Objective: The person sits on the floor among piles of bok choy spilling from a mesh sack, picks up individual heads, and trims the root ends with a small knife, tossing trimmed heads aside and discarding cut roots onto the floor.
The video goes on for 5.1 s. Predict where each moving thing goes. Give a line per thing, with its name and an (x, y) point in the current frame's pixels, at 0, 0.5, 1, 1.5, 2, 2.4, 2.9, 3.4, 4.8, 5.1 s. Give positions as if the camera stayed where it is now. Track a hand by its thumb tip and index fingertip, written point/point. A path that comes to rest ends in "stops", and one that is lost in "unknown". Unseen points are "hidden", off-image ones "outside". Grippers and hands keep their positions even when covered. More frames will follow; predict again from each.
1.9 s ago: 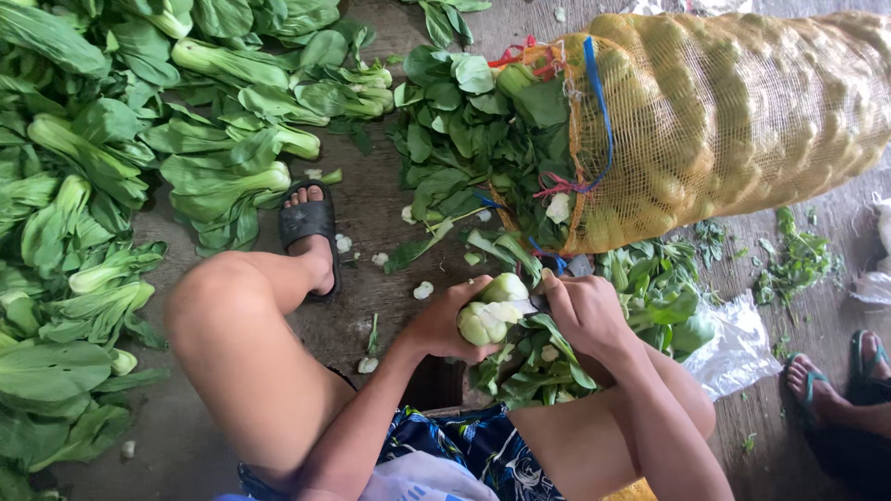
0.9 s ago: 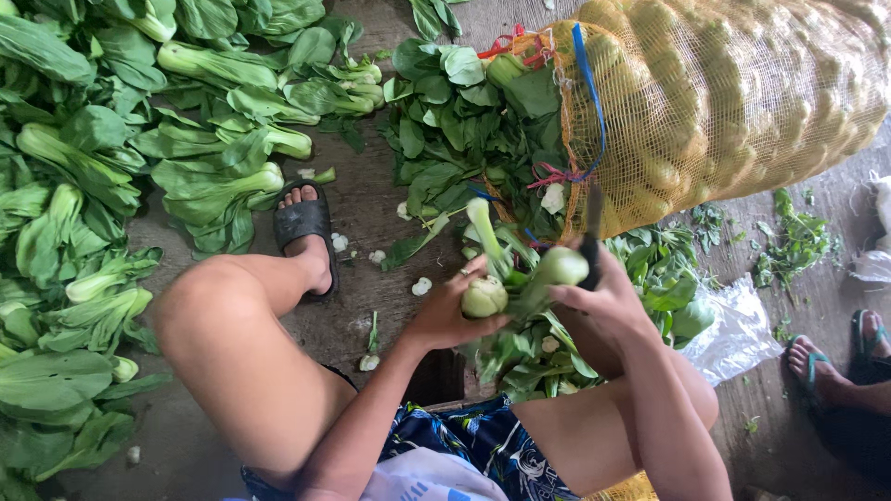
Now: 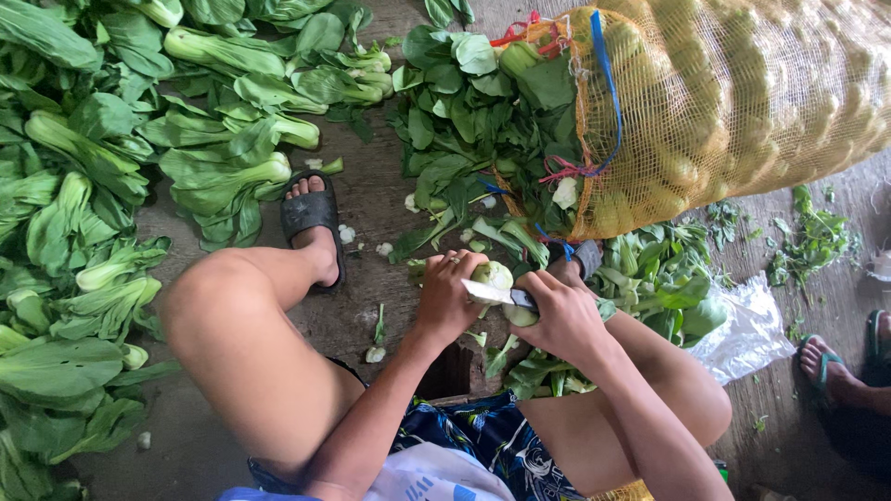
small black-handled knife: (504, 295) (563, 260) (558, 220) (693, 196) (603, 228) (719, 223) (799, 210) (837, 216) (790, 194) (748, 187)
bok choy head: (522, 312) (549, 297) (549, 264) (632, 258) (531, 281) hidden hidden hidden hidden hidden
bok choy head: (490, 278) (493, 273) (521, 250) (605, 232) (498, 266) hidden hidden hidden hidden hidden
bok choy head: hidden hidden hidden hidden hidden hidden hidden hidden (529, 217) (470, 249)
bok choy head: hidden hidden hidden hidden hidden hidden hidden hidden (495, 206) (451, 235)
bunch of bok choy: hidden hidden hidden hidden hidden hidden hidden hidden (509, 178) (440, 199)
left hand: (495, 294)/(483, 263) (508, 289)/(500, 264) (497, 230)/(538, 248) (486, 228)/(454, 200) (505, 249)/(514, 264) (93, 228)/(56, 71) (521, 160)/(524, 160) (617, 101)/(632, 129) (504, 202)/(507, 202) (428, 218)/(428, 216)
right hand: (515, 327)/(524, 289) (533, 320)/(530, 279) (535, 282)/(529, 254) (647, 253)/(632, 227) (581, 241)/(582, 227) (696, 228)/(687, 218) (775, 213)/(759, 203) (810, 218)/(796, 210) (762, 206)/(748, 197) (717, 205)/(707, 200)

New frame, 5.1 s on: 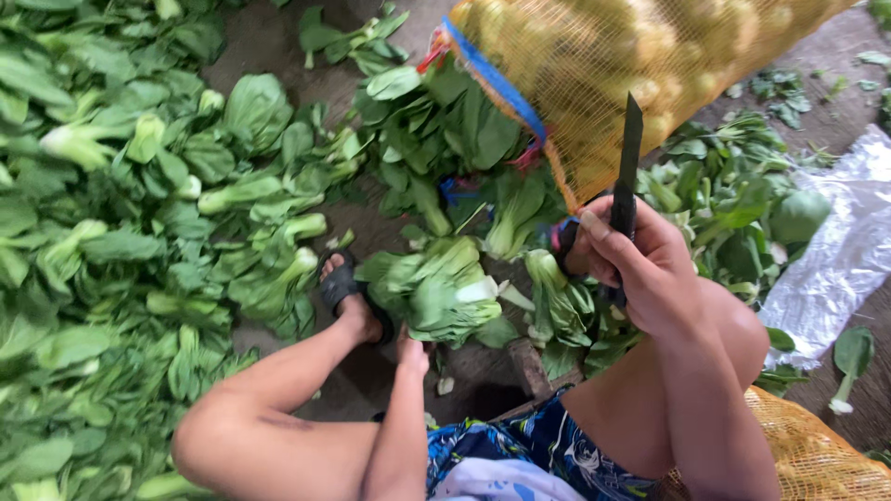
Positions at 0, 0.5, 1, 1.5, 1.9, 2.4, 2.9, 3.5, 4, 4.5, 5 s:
small black-handled knife: (625, 188) (599, 192) (602, 196) (594, 202) (555, 223) (480, 286) (467, 301) (479, 295) (495, 270) (575, 206) (528, 269)
bok choy head: (466, 312) (454, 324) (459, 322) (460, 324) (468, 317) (459, 288) (461, 291) (463, 298) (489, 287) (557, 244) (520, 287)
bok choy head: (466, 292) (453, 303) (449, 300) (449, 300) (449, 300) (449, 300) (449, 300) (449, 300) (449, 300) (455, 303) (463, 287)
bok choy head: (452, 276) (434, 285) stops
bunch of bok choy: (425, 274) (405, 277) stops
left hand: (411, 303)/(415, 297) (443, 310)/(431, 292) (461, 329)/(446, 308) (478, 343)/(471, 314) (479, 325)/(468, 305) (483, 300)/(471, 282) (484, 304)/(467, 293) (480, 320)/(472, 302) (474, 289)/(486, 289) (475, 311)/(451, 284) (469, 294)/(446, 272)
right hand: (597, 226)/(589, 220) (573, 226)/(565, 221) (573, 234)/(568, 225) (563, 241)/(560, 231) (549, 258)/(540, 248) (494, 287)/(519, 288) (479, 299)/(511, 296) (495, 294)/(514, 288) (486, 304)/(492, 283) (538, 256)/(553, 234) (503, 306)/(515, 276)

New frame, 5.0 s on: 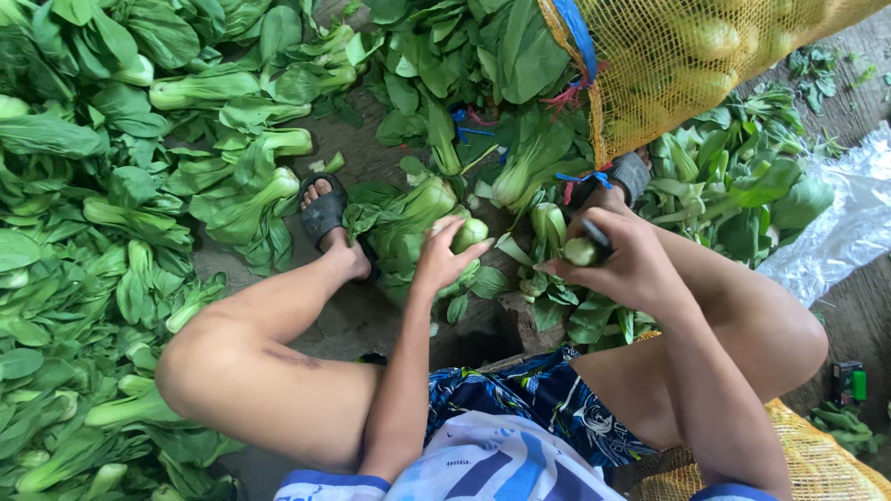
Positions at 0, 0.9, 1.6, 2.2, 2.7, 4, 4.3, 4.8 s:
small black-handled knife: (594, 232) (513, 256) (578, 223) (579, 216) (746, 167) (565, 237) (538, 250) (554, 238)
bok choy head: (581, 252) (546, 263) (566, 241) (564, 244) (685, 205) (581, 261) (566, 268) (579, 252)
bok choy head: (471, 234) (510, 240) (511, 239) (537, 232) (669, 177) (546, 221) stops
bok choy head: (450, 231) (450, 231) (450, 231) (457, 243) (462, 252) (515, 232) (526, 235) (519, 258)
left hand: (490, 245)/(463, 217) (528, 266)/(518, 243) (503, 239)/(510, 252) (486, 246)/(490, 224) (483, 228)/(486, 239) (528, 251)/(520, 218) (531, 259)/(528, 230) (519, 279)/(528, 249)
right hand: (556, 270)/(577, 239) (538, 281)/(548, 250) (542, 263)/(553, 232) (534, 261)/(545, 229) (652, 198)/(659, 175) (564, 272)/(567, 226) (558, 282)/(555, 235) (577, 264)/(572, 220)

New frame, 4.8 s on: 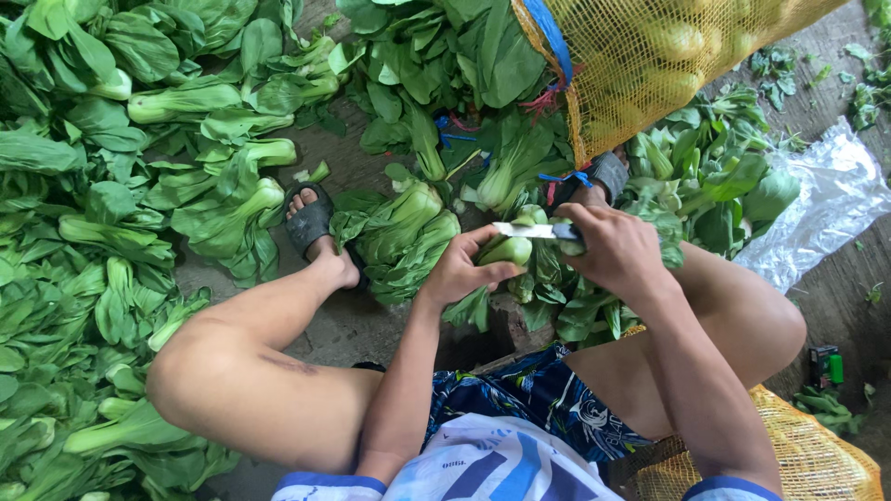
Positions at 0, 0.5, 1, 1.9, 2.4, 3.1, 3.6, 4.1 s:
small black-handled knife: (543, 231) (573, 193) (763, 156) (784, 176) (664, 199) (499, 257) (504, 253) (502, 248)
bok choy head: (568, 244) (561, 239) (713, 196) (747, 230) (633, 251) (525, 275) (529, 270) (526, 265)
bok choy head: (532, 217) (519, 208) (673, 147) (721, 181) (593, 214) (525, 217) stops
bok choy head: (510, 252) (531, 233) (702, 169) (754, 212) (607, 240) (518, 241) (524, 238) hidden
bok choy head: (437, 231) (437, 231) (452, 243) (473, 260) (481, 250) (489, 239) stops
left hand: (511, 272)/(518, 244) (502, 223)/(512, 198) (483, 255)/(483, 241) (481, 274)/(483, 232) (504, 264)/(485, 236) (509, 268)/(495, 230) (514, 262)/(500, 234) (512, 259)/(500, 236)
right hand: (566, 256)/(560, 213) (536, 258)/(532, 222) (678, 202)/(684, 153) (776, 243)/(709, 173) (593, 277)/(585, 201) (518, 287)/(518, 221) (518, 283)/(524, 220) (516, 276)/(528, 214)

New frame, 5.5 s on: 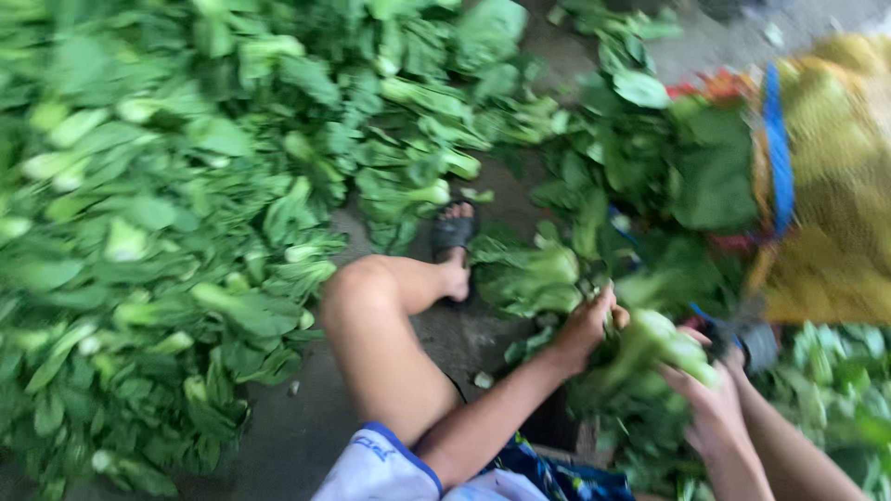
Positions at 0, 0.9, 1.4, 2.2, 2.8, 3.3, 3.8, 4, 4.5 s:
small black-handled knife: (731, 331) (679, 345) (674, 356) (658, 354) (666, 354) (648, 358) (629, 362) (633, 362) (672, 383)
bok choy head: (696, 373) (640, 380) hidden hidden hidden hidden hidden hidden hidden
bok choy head: (665, 341) (626, 355) hidden hidden hidden hidden hidden hidden hidden
bok choy head: (679, 355) (635, 367) hidden hidden hidden hidden hidden hidden hidden
bok choy head: (645, 334) (615, 339) hidden hidden hidden hidden hidden hidden hidden
bok choy head: hidden hidden (658, 358) (659, 353) (638, 348) (623, 329) (619, 345) (619, 349) (631, 352)
left hand: (606, 282)/(621, 301) (640, 356)/(648, 354) (274, 239)/(301, 164) (511, 259)/(520, 265) (604, 298)/(599, 303) (644, 364)/(639, 328) (631, 387)/(624, 327) (629, 386)/(624, 337) (653, 383)/(647, 357)
right hand: (668, 367)/(670, 329) (661, 352)/(671, 335) (651, 355)/(665, 350) (642, 350)/(701, 339) (621, 353)/(646, 335) (683, 370)/(667, 365) (667, 362)/(663, 388) (667, 359)/(663, 387) (666, 363)/(651, 387)

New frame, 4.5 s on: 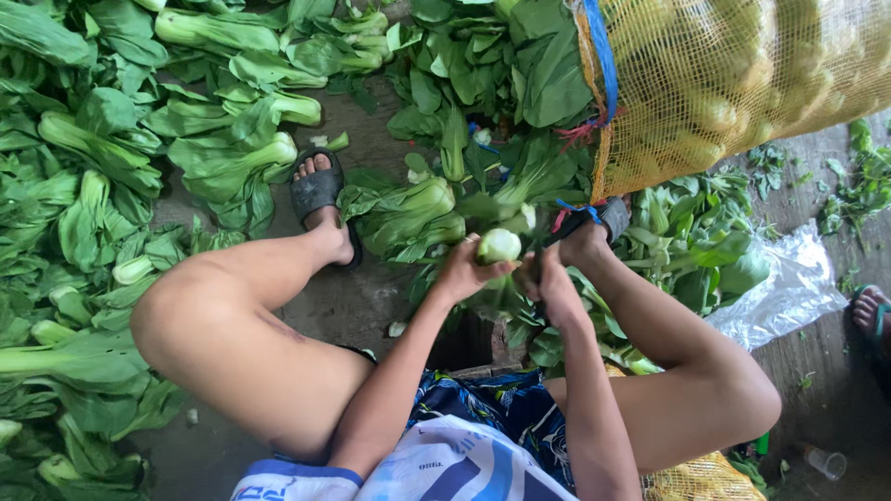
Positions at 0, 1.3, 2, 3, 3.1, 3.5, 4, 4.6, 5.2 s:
small black-handled knife: (537, 262) (597, 263) (497, 264) (506, 272) (506, 272) (516, 266) hidden hidden hidden
bok choy head: (498, 246) (571, 278) (500, 288) (499, 287) (499, 286) (511, 285) (516, 270) (531, 236) (520, 223)
bok choy head: hidden (483, 251) (482, 251) (478, 253) (478, 254) (475, 260) (495, 247) (512, 232) (504, 219)
left hand: (519, 267)/(514, 247) (503, 261)/(477, 233) (495, 274)/(479, 229) (482, 279)/(476, 239) (481, 279)/(475, 238) (485, 281)/(481, 242) (500, 256)/(499, 231) (475, 214)/(477, 209) (523, 250)/(507, 204)
right hand: (529, 246)/(524, 271) (551, 296)/(568, 259) (496, 309)/(509, 270) (489, 308)/(506, 267) (490, 307)/(507, 267) (501, 306)/(522, 262) (500, 277)/(503, 238) (524, 235)/(517, 217) (509, 217)/(510, 205)

